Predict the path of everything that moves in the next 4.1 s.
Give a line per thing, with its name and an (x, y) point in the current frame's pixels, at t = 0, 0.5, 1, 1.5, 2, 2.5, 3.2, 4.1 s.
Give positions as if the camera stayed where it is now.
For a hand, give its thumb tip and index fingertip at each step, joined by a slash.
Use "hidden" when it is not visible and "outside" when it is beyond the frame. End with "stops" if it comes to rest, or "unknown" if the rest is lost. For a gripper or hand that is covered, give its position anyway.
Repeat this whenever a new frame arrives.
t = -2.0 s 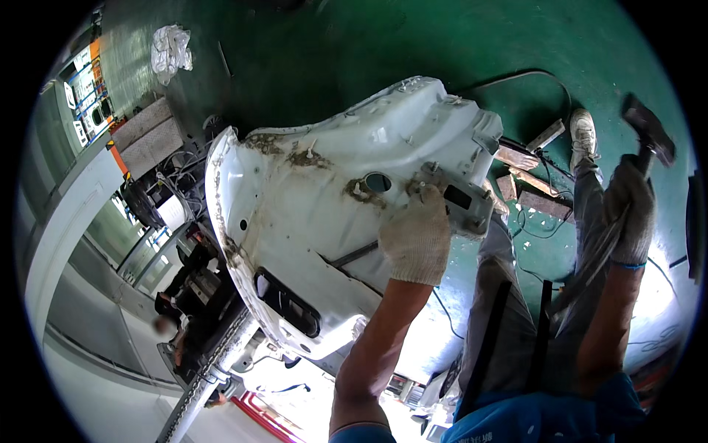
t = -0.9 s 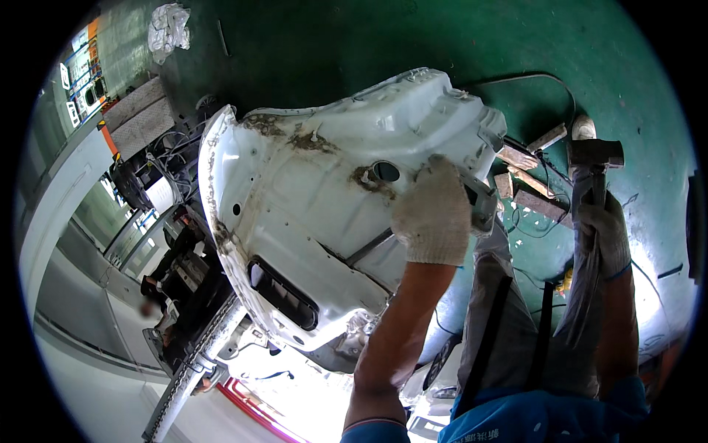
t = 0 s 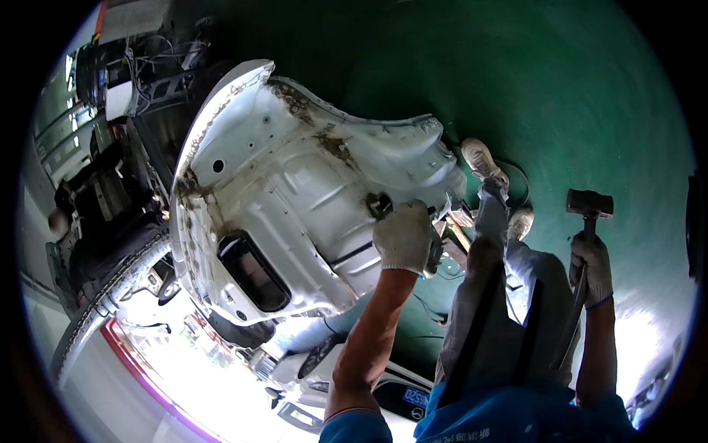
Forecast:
long-handled sledgehammer: (590, 227) (472, 134) (453, 156) (440, 196) (540, 103) (526, 134) (605, 213) (488, 303)
flat steel chisel: (367, 247) (356, 248) (354, 248) (351, 247) (374, 277) (380, 252) (404, 275) (350, 238)
left hand: (427, 215)/(415, 216) (401, 194)/(390, 193) (399, 199)/(386, 195) (394, 197)/(391, 197) (426, 252)/(427, 247) (426, 212)/(424, 211) (481, 275)/(480, 267) (406, 244)/(411, 228)
right hand: (577, 239)/(580, 244) (476, 161)/(483, 163) (462, 186)/(470, 185) (456, 223)/(462, 219) (542, 128)/(549, 127) (522, 161)/(528, 163) (597, 222)/(598, 229) (456, 314)/(461, 313)

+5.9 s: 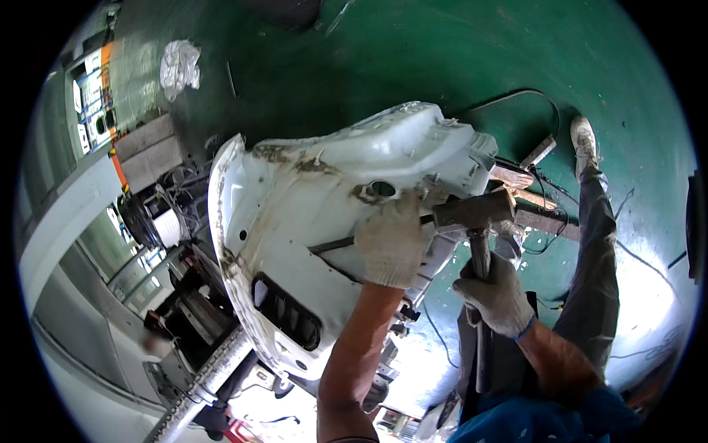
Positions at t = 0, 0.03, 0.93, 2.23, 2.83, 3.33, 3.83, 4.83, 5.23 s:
long-handled sledgehammer: (479, 244) (479, 242) (565, 200) (586, 196) (589, 199) (526, 216) (525, 216) (476, 221) (617, 153)
flat steel chisel: (350, 241) (347, 246) (355, 248) (340, 240) (335, 239) (332, 239) (332, 238) (334, 231) (351, 216)
left hand: (416, 215)/(408, 198) (416, 214)/(408, 197) (422, 232)/(418, 199) (412, 217)/(409, 198) (400, 220)/(395, 204) (398, 211)/(394, 201) (396, 216)/(390, 203) (393, 206)/(386, 200) (397, 184)/(397, 185)
right hand: (487, 275)/(489, 274) (463, 287)/(470, 281) (545, 233)/(549, 233) (571, 227)/(572, 227) (569, 226)/(570, 224) (500, 253)/(505, 248) (500, 255)/(502, 255) (467, 262)/(475, 260) (605, 187)/(611, 194)

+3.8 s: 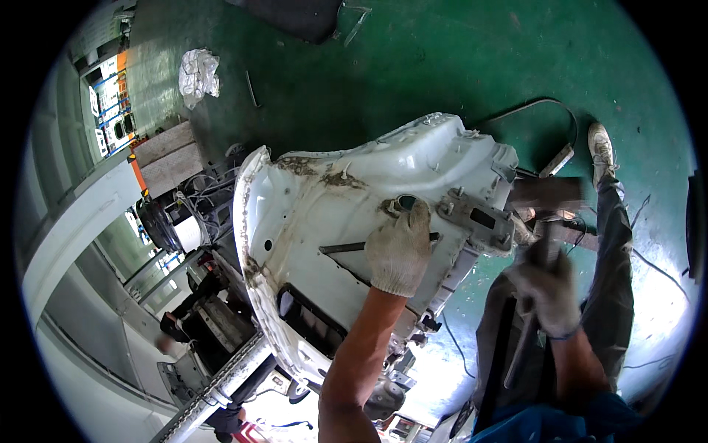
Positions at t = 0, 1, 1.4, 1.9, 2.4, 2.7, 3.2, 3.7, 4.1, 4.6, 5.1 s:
long-handled sledgehammer: (548, 230) (501, 234) (637, 169) (580, 86) (561, 66) (436, 165) (443, 173) (455, 156) (571, 20) hidden (579, 11)
flat steel chisel: (360, 246) (361, 239) (378, 224) (391, 206) (338, 209) (342, 210) (350, 219) (352, 219) (351, 220) (358, 218) (353, 203)
left hand: (423, 226)/(418, 213) (420, 216)/(413, 210) (424, 194)/(425, 195) (445, 160)/(439, 142) (380, 157)/(376, 153) (390, 170)/(379, 158) (395, 184)/(384, 167) (396, 183)/(387, 170) (392, 183)/(388, 173) (398, 182)/(394, 177) (372, 154)/(373, 155)
right hand: (523, 268)/(524, 268) (491, 273)/(499, 272) (624, 202)/(629, 210) (588, 126)/(588, 119) (564, 98)/(573, 103) (429, 210)/(437, 204) (441, 217)/(451, 217) (458, 199)/(463, 195) (573, 28)/(585, 32) unknown

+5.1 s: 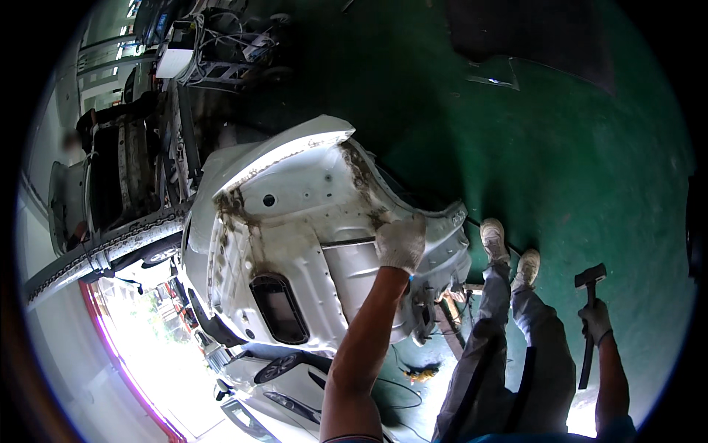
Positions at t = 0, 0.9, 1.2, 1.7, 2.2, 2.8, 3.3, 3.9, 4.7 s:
long-handled sledgehammer: (591, 293) (536, 246) (568, 241) (572, 234) (571, 216) (554, 242) (561, 221) (544, 231) (502, 217)
flat steel chisel: (370, 240) (365, 230) (409, 278) (356, 222) (345, 224) (346, 225) (344, 224) (347, 225) (346, 216)
left hand: (415, 228)/(414, 225) (415, 194)/(410, 190) (469, 276)/(465, 268) (420, 202)/(416, 201) (407, 207)/(401, 193) (405, 207)/(401, 201) (401, 206)/(400, 202) (403, 205)/(401, 202) (401, 194)/(398, 182)
right hand: (583, 314)/(588, 311) (529, 269)/(532, 269) (561, 257)/(565, 264) (565, 248)/(570, 256) (537, 242)/(544, 230) (507, 272)/(515, 265) (529, 238)/(533, 240) (518, 239)/(520, 247) (473, 245)/(481, 242)

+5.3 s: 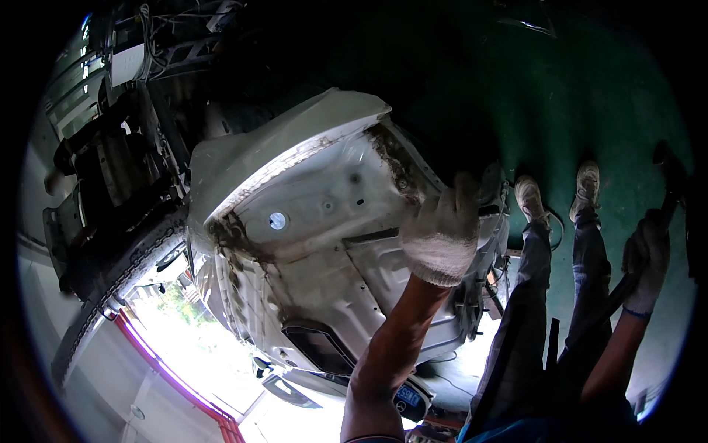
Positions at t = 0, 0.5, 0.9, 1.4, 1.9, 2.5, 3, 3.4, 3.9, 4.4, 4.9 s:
long-handled sledgehammer: (668, 204) (550, 215) (584, 203) (593, 199) (601, 208) (599, 218) (624, 192) (636, 170) (626, 185) (611, 224) (616, 233)
flat steel chisel: (393, 233) (394, 228) (393, 229) (393, 229) (405, 240) (505, 256) (524, 231) (497, 221) (476, 235) (486, 222) (483, 217)
left hand: (464, 194)/(457, 175) (465, 181)/(454, 168) (462, 182)/(459, 174) (454, 184)/(455, 179) (469, 218)/(468, 206) (580, 239)/(572, 223) (582, 198)/(571, 185) (555, 187)/(544, 162) (535, 233)/(535, 217) (541, 225)/(541, 213) (537, 217)/(531, 206)
right hand: (651, 221)/(647, 221) (533, 263)/(538, 257) (554, 237)/(554, 240) (562, 220)/(568, 235) (587, 236)/(591, 239) (593, 241)/(595, 243) (620, 213)/(623, 215) (633, 190)/(638, 194) (622, 206)/(623, 205) (601, 239)/(602, 244) (603, 256)/(602, 258)

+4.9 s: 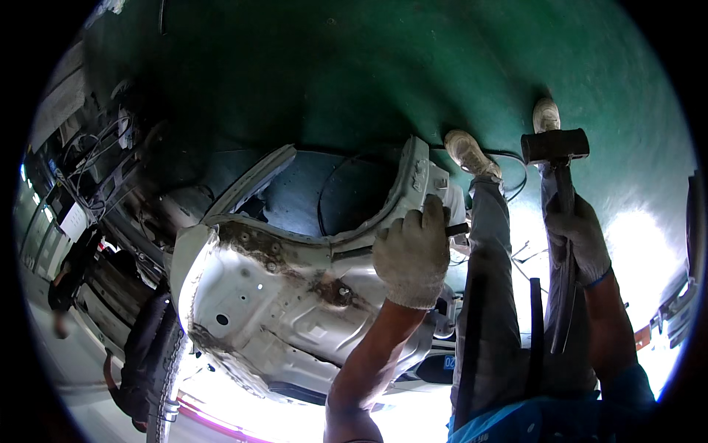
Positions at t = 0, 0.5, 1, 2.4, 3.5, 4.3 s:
long-handled sledgehammer: (563, 179) (572, 242) (620, 236) (589, 210) (620, 189) (574, 193)
flat steel chisel: (368, 250) (367, 252) (371, 252) (376, 245) (374, 234) (375, 254)
left hand: (440, 213)/(426, 205) (436, 211)/(427, 206) (436, 214)/(426, 201) (442, 209)/(434, 207) (425, 193)/(422, 187) (443, 248)/(437, 233)
right hand: (552, 220)/(554, 219) (538, 273)/(540, 260) (564, 277)/(566, 262) (574, 241)/(574, 238) (596, 202)/(599, 222) (564, 221)/(565, 218)

